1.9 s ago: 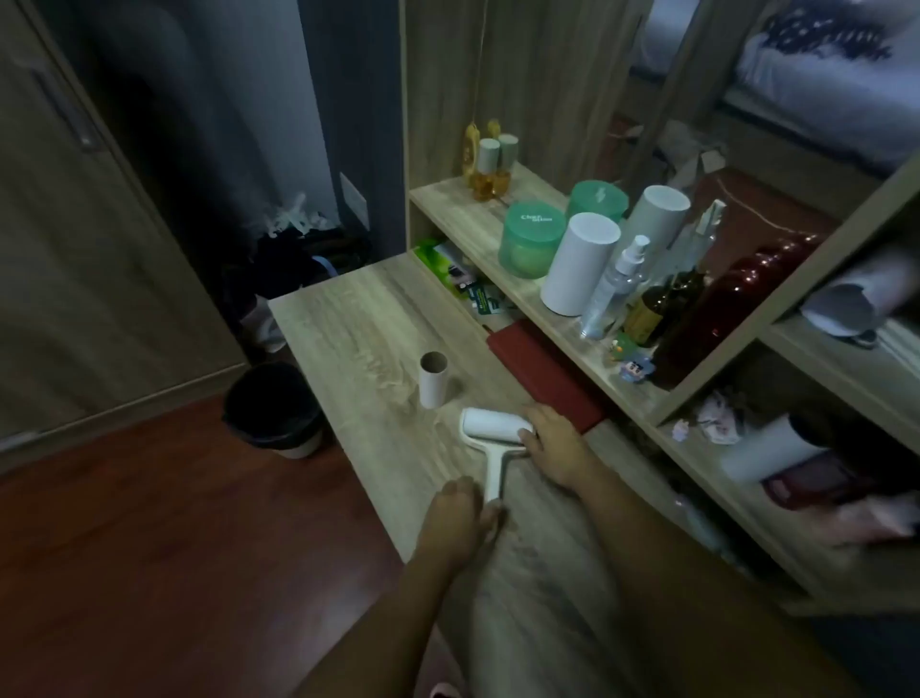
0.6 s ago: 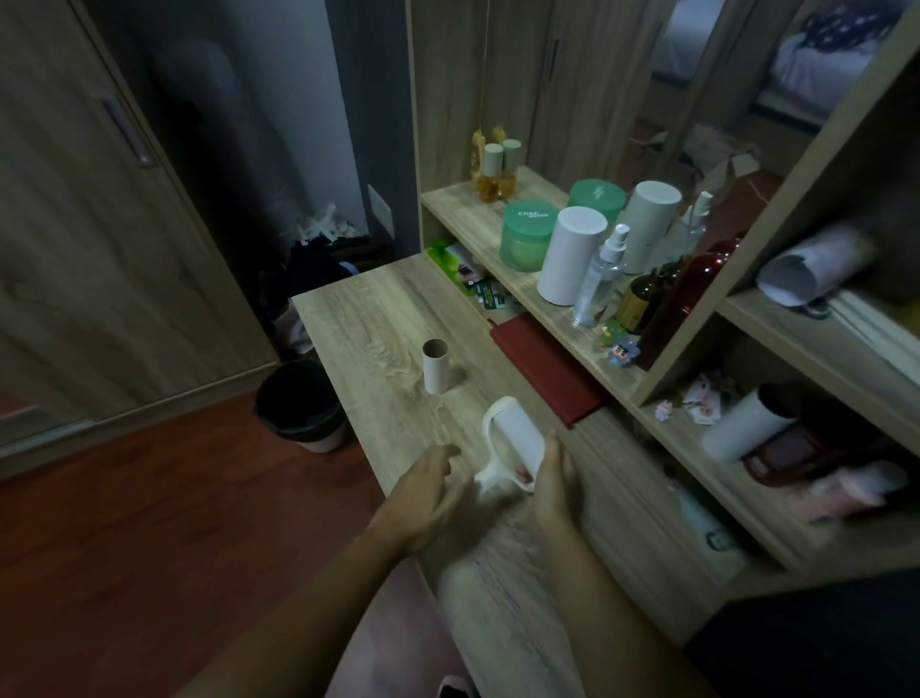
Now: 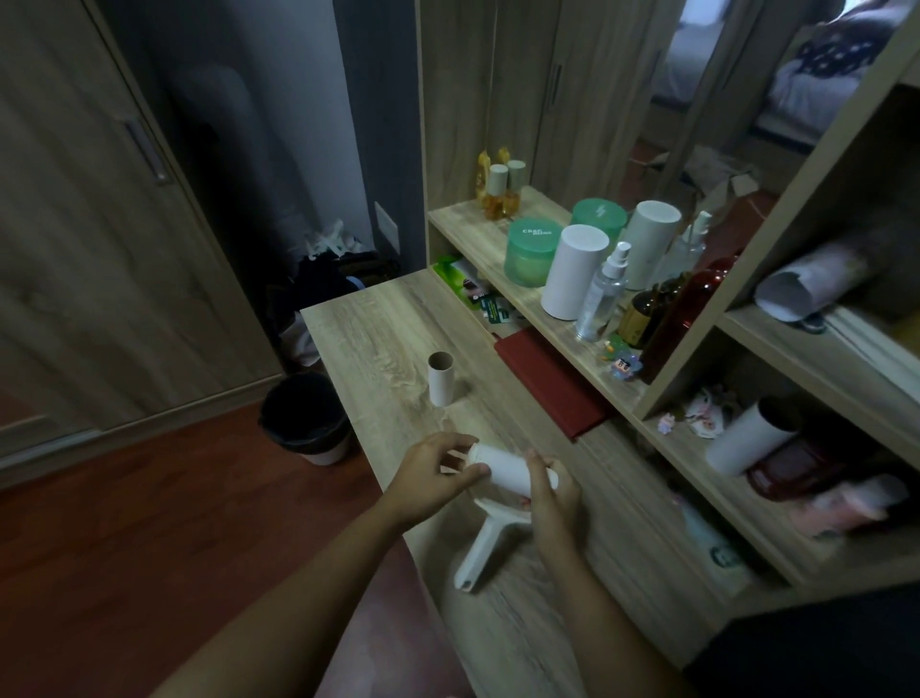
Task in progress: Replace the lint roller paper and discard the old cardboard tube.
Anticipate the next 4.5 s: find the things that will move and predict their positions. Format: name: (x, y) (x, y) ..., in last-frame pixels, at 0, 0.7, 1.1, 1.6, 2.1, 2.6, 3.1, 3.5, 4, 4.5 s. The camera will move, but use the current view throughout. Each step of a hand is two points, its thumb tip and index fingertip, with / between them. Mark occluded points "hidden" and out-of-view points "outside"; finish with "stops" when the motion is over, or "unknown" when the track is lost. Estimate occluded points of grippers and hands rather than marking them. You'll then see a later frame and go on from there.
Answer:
white lint roller handle: (493, 527) (502, 540) (514, 543) (513, 544) (525, 519) (526, 505) (510, 507) (521, 511) (528, 504) (547, 528)
white lint roller paper tube: (506, 469) (507, 469) (509, 469) (503, 465) (480, 454) (476, 451) (467, 448) (472, 457) (467, 442) (470, 430)
left hand: (486, 462)/(480, 438) (493, 466)/(475, 457) (500, 462)/(471, 462) (484, 459)/(482, 433) (455, 459)/(473, 458) (478, 459)/(481, 446) (474, 454)/(471, 436) (479, 469)/(472, 450) (469, 450)/(460, 436) (476, 437)/(466, 424)
right hand: (531, 453)/(529, 458) (530, 454)/(525, 456) (535, 452)/(527, 458) (523, 444)/(517, 455) (513, 434)/(501, 425) (513, 425)/(498, 410) (509, 431)/(500, 412) (508, 433)/(499, 417) (520, 435)/(510, 418) (577, 478)/(577, 473)

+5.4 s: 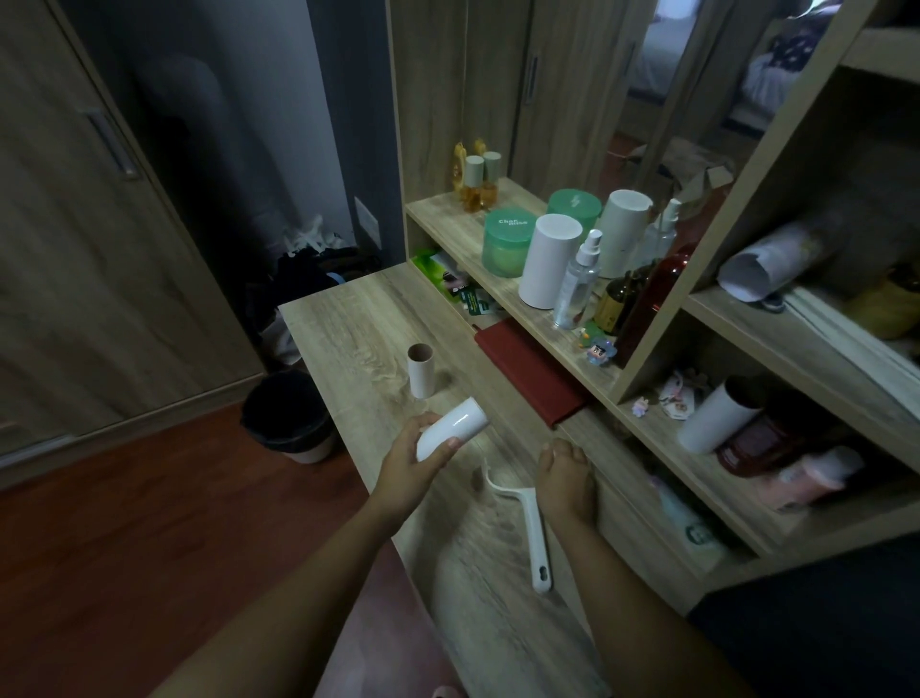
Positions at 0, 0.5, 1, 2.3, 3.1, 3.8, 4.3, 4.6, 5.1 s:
white lint roller paper tube: (451, 429) (453, 461) (440, 452) (469, 435) (492, 430) (514, 426) (505, 419) (441, 398) (233, 378)
round white end cap: hidden hidden (493, 435) (461, 523) stops
round white end cap: hidden hidden hidden hidden (437, 425) (451, 480) (444, 487) stops
left hand: (457, 439)/(447, 423) (456, 473)/(448, 450) (446, 462)/(435, 438) (460, 439)/(455, 411) (441, 415)/(447, 416) (450, 493)/(454, 474) (432, 478)/(429, 451) (352, 424)/(342, 402) (184, 403)/(185, 391)
right hand: (546, 445)/(547, 443) (477, 449)/(472, 435) (482, 448)/(492, 426) (475, 454)/(477, 409) (493, 452)/(503, 423) (510, 445)/(523, 420) (496, 437)/(514, 419) (417, 417)/(445, 403) (213, 391)/(248, 370)

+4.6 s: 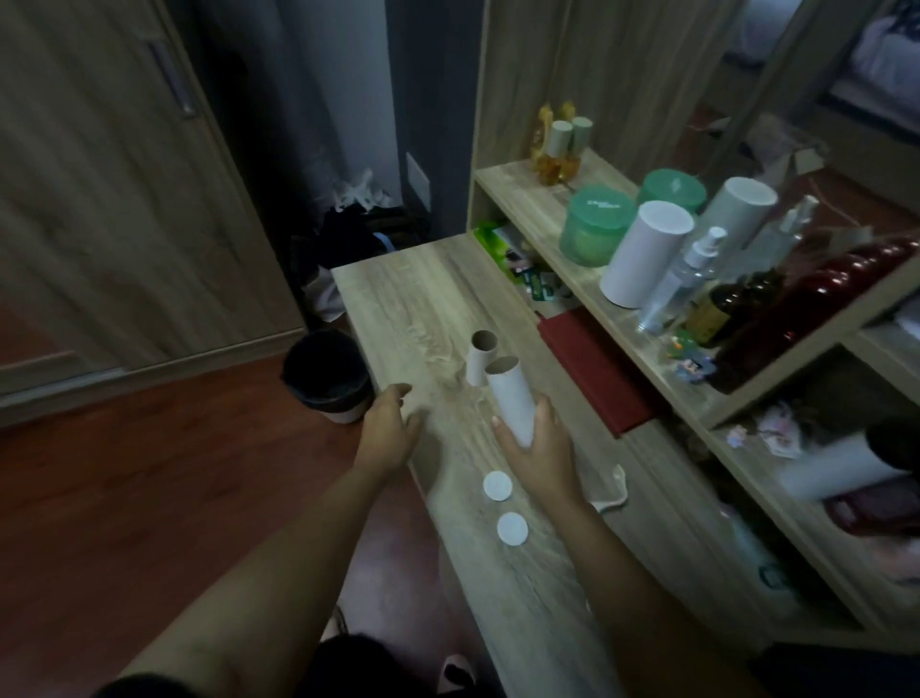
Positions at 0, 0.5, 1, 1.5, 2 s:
white lint roller paper tube: (512, 399) (290, 347) (294, 348) (326, 367) (327, 375)
left hand: (410, 411)/(400, 386) (238, 364)/(239, 351) (226, 340)/(225, 336) (288, 357)/(277, 357) (286, 368)/(278, 363)
right hand: (485, 416)/(513, 402) (270, 359)/(305, 338) (277, 349)/(301, 333) (320, 370)/(335, 359) (322, 374)/(339, 362)

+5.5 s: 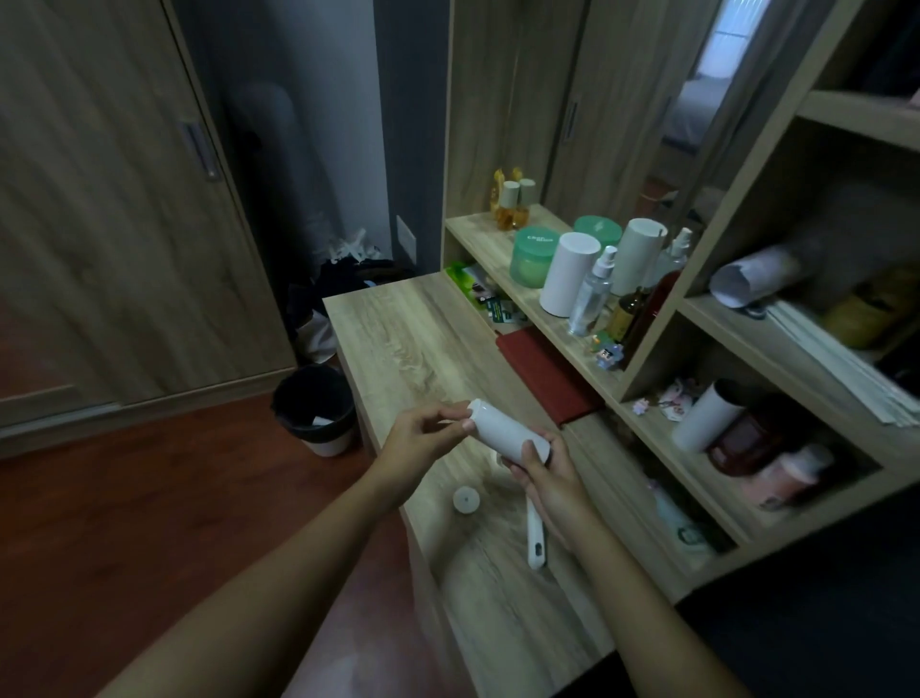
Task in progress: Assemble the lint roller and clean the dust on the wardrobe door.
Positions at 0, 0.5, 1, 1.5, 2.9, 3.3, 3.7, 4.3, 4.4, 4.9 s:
white lint roller handle: (533, 518) (533, 518) (533, 518) (533, 518) (533, 518) (533, 518) (533, 518) (533, 518) (520, 478) (516, 469)
white lint roller paper tube: (507, 433) (472, 445) (413, 422) (419, 435) (428, 449) (416, 444) (416, 441) (417, 444) (414, 441) (396, 429)
round white end cap: (466, 499) (466, 499) (462, 498) (477, 447) (451, 447) (437, 451) (440, 456) (434, 449) (429, 444) (412, 435)
round white end cap: (473, 409) (432, 427) (369, 417) (379, 429) hidden hidden hidden hidden hidden hidden
left hand: (470, 425)/(476, 416) (436, 423)/(420, 437) (371, 405)/(358, 429) (382, 418)/(370, 439) (419, 434)/(426, 438) (426, 433)/(426, 435) (438, 433)/(424, 427) (428, 433)/(429, 434) (423, 430)/(423, 431) (406, 421)/(407, 419)
right hand: (524, 442)/(524, 428) (475, 470)/(495, 433) (468, 527)/(455, 515) (472, 462)/(479, 435) (441, 461)/(450, 432) (451, 452)/(445, 438) (448, 447)/(452, 440) (504, 440)/(519, 441) (532, 460)/(553, 470) (512, 450)/(502, 472)

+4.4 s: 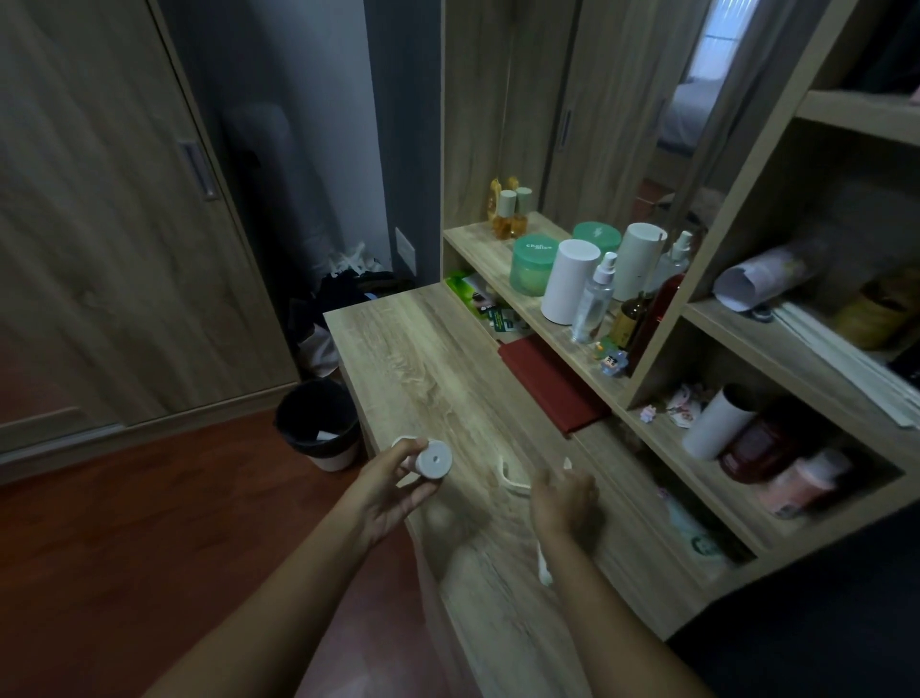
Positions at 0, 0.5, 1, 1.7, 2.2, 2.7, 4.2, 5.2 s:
white lint roller handle: (528, 491) (520, 481) (484, 469) (446, 477) (422, 484) (431, 469) (406, 505) (364, 533)
white lint roller paper tube: (418, 456) (399, 445) (426, 457) (421, 455) (416, 449) (414, 443) (407, 440) (391, 458)
round white end cap: (434, 459) (416, 451) (437, 483) (429, 501) (426, 494) (424, 489) hidden hidden
left hand: (427, 445)/(428, 446) (410, 437)/(411, 435) (440, 468)/(431, 435) (422, 495)/(426, 414) (418, 492)/(419, 407) (419, 486)/(416, 400) (412, 407)/(408, 386) (417, 455)/(394, 404)
right hand: (540, 472)/(561, 482) (519, 462)/(510, 485) (481, 445)/(495, 473) (456, 440)/(486, 461) (447, 441)/(474, 469) (449, 433)/(476, 449) (454, 410)/(443, 413) (425, 434)/(412, 452)

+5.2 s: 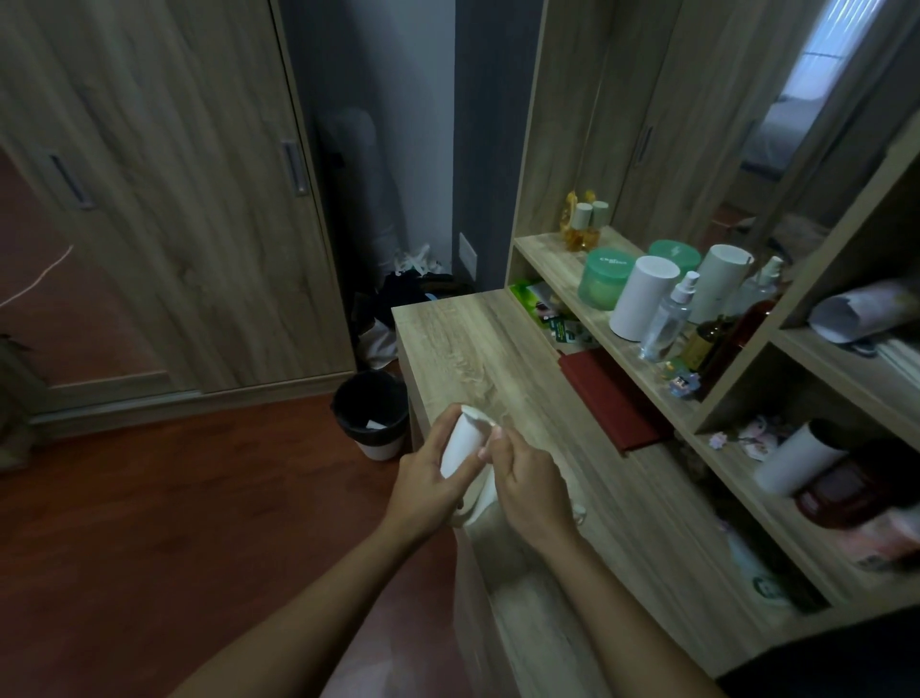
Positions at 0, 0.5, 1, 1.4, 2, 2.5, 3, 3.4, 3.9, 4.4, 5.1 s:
white lint roller handle: (486, 492) (483, 489) (481, 500) (474, 502) (472, 505) (472, 508) (470, 509) (479, 503) (488, 504) (493, 508) (492, 515)
white lint roller paper tube: (463, 446) (455, 438) (460, 446) (454, 447) (451, 451) (450, 454) (450, 456) (460, 454) (466, 456) (471, 459) (465, 465)
left hand: (489, 447)/(468, 397) (474, 438)/(461, 392) (480, 450)/(469, 400) (472, 453)/(464, 403) (471, 458)/(461, 404) (467, 462)/(465, 409) (469, 466)/(467, 411) (478, 466)/(475, 408) (484, 467)/(479, 402) (491, 467)/(483, 403) (487, 475)/(473, 406)
right hand: (496, 428)/(480, 445) (496, 432)/(482, 404) (499, 437)/(481, 410) (491, 437)/(471, 411) (488, 438)/(468, 411) (489, 442)/(469, 415) (488, 443)/(470, 415) (500, 437)/(479, 412) (505, 439)/(483, 412) (508, 442)/(488, 413) (507, 451)/(488, 417)

